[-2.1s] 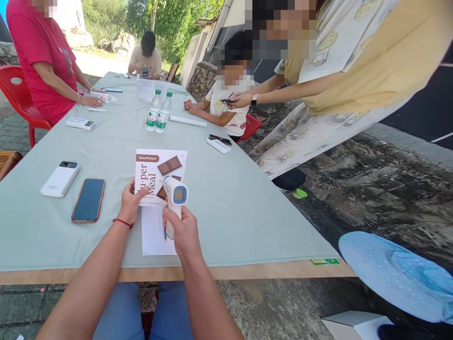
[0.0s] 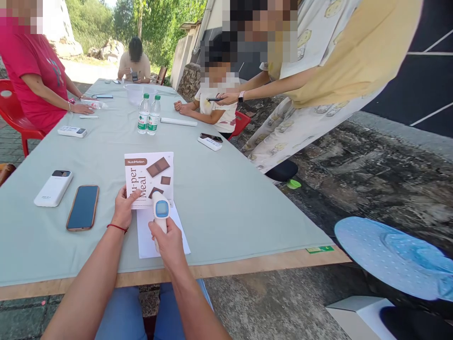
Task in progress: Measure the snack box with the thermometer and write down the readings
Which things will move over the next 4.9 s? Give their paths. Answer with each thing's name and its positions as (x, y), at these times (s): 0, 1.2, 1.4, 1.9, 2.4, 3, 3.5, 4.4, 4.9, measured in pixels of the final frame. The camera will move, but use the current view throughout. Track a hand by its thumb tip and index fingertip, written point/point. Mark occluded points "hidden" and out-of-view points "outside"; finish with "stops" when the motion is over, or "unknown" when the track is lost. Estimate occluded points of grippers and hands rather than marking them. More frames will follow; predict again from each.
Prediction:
white Super Meal snack box: (149, 178) (134, 173) (120, 167) (121, 168) (130, 174) (125, 172) (130, 172) (137, 172) (136, 170)
white and blue infrared thermometer: (161, 211) (192, 215) (195, 209) (204, 209) (207, 219) stops
black pen: (163, 221) (163, 221) (163, 221) (163, 221) (158, 217) (186, 228) (179, 239) stops
left hand: (141, 189)/(134, 185) (129, 185)/(121, 179) (118, 181)/(111, 178) (119, 183)/(109, 179) (127, 186)/(115, 180) (124, 186)/(110, 179) (127, 187)/(114, 177) (130, 189)/(114, 175) (128, 186)/(116, 172)
right hand: (150, 221)/(153, 225) (177, 228)/(177, 215) (191, 219)/(196, 207) (186, 220)/(189, 217) (169, 234)/(170, 242) (173, 233)/(175, 234) (167, 240)/(167, 242) stops

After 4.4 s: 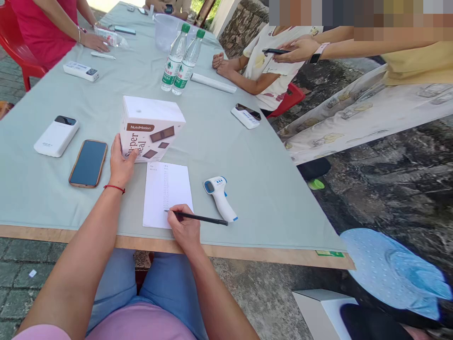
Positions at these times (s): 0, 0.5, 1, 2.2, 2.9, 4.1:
white Super Meal snack box: (151, 129) (150, 128) (161, 122) stops
left hand: (138, 150)/(122, 131) (136, 147)/(124, 128) (145, 141)/(135, 124) unknown

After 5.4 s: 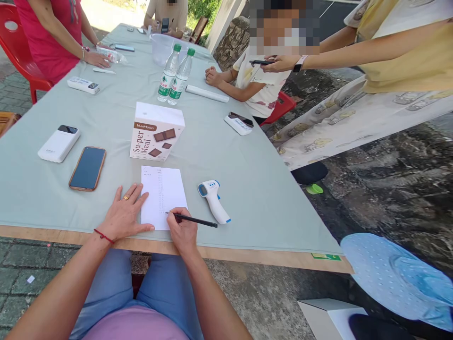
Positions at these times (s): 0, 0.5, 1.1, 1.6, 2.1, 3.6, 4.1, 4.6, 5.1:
white Super Meal snack box: (156, 131) (156, 131) (156, 131) (151, 126) (142, 152) (152, 154) (152, 153) (149, 152) (141, 147)
white and blue infrared thermometer: (213, 200) (213, 200) (208, 191) (210, 187) (180, 189) hidden (165, 170) (165, 178) (174, 193)
black pen: (192, 219) (198, 199) (179, 199) stops
left hand: (153, 227)/(148, 195) (151, 226)/(146, 194) (134, 151)/(119, 135) (141, 149)/(128, 137) (131, 168)/(127, 159) (139, 171)/(132, 162) (139, 171)/(133, 161) (137, 170)/(128, 159) (132, 167)/(122, 157)
right hand: (171, 214)/(170, 215) (177, 206)/(174, 212) (195, 197)/(203, 189) (198, 191)/(201, 185) (160, 194)/(158, 198) unknown

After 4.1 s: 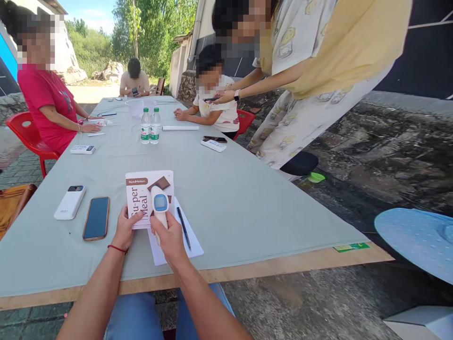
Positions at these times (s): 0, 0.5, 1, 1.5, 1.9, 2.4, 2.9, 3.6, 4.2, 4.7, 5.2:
white Super Meal snack box: (148, 197) (146, 196) (139, 193) (137, 183) (146, 174) (145, 176) (143, 180) stops
white and blue infrared thermometer: (161, 208) (162, 215) (170, 226) (199, 220) (203, 225) (204, 220) (210, 217) (216, 223) stops
black pen: (184, 228) (184, 228) (184, 228) (184, 228) (184, 228) (184, 228) (184, 228) (190, 226) (203, 242) (197, 247) (196, 247)
left hand: (143, 211)/(137, 203) (141, 211)/(133, 202) (137, 208)/(127, 201) (134, 198)/(121, 190) (142, 186)/(134, 180) (140, 191)/(132, 183) (136, 205)/(126, 194) (168, 258)/(155, 230) (170, 258)/(157, 232) stops
right hand: (150, 216)/(149, 216) (153, 224)/(154, 229) (159, 236)/(159, 242) (188, 228)/(192, 235) (191, 233)/(192, 237) (203, 232)/(201, 222) (212, 226)/(212, 215) (188, 234)/(193, 240) (182, 243)/(180, 242) (178, 245)/(178, 246) (179, 245)/(178, 246)

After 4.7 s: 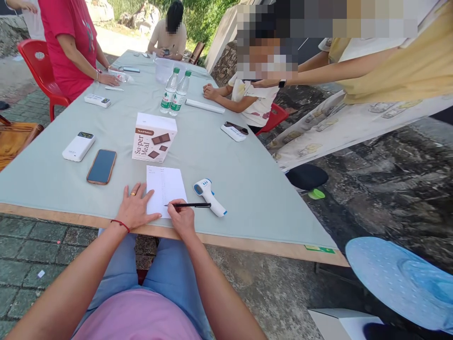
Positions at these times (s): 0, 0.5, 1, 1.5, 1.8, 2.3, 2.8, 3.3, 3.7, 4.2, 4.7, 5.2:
left hand: (159, 214)/(154, 192) (159, 214)/(154, 193) (136, 197)/(142, 196) (135, 202)/(135, 209) (147, 200)/(146, 201) (151, 207)/(149, 206) stops

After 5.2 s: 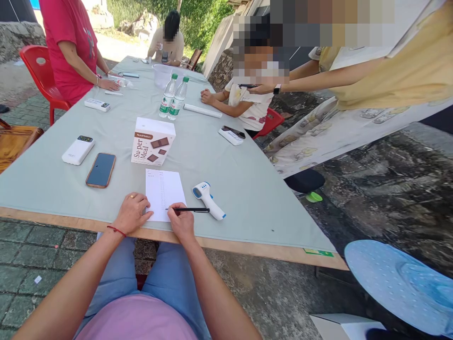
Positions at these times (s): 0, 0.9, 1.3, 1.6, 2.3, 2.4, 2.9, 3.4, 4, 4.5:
white Super Meal snack box: (152, 142) (152, 142) (152, 142) (152, 142) (152, 142) (152, 142) (152, 142) (149, 141) (143, 155) (151, 158)
white and blue infrared thermometer: (208, 199) (208, 199) (208, 199) (208, 199) (208, 199) (208, 199) (203, 191) (210, 183) (178, 176) (169, 172)
black pen: (188, 210) (187, 210) (188, 209) (188, 209) (176, 189) (174, 191) stops
left hand: (150, 211)/(148, 210) (150, 211)/(148, 209) (150, 211)/(148, 209) (150, 211)/(148, 209) (148, 210)/(147, 208) (148, 210)/(147, 208) (144, 196)/(140, 186) (144, 158)/(137, 143) (135, 163)/(131, 160) (140, 168)/(136, 164)
right hand: (171, 209)/(169, 210) (171, 209)/(169, 210) (172, 208)/(170, 209) (172, 209)/(170, 209) (173, 200)/(174, 195) (172, 201)/(173, 197) (198, 198)/(207, 193) (200, 191)/(203, 186) (163, 181)/(160, 187) (155, 179)/(155, 186)

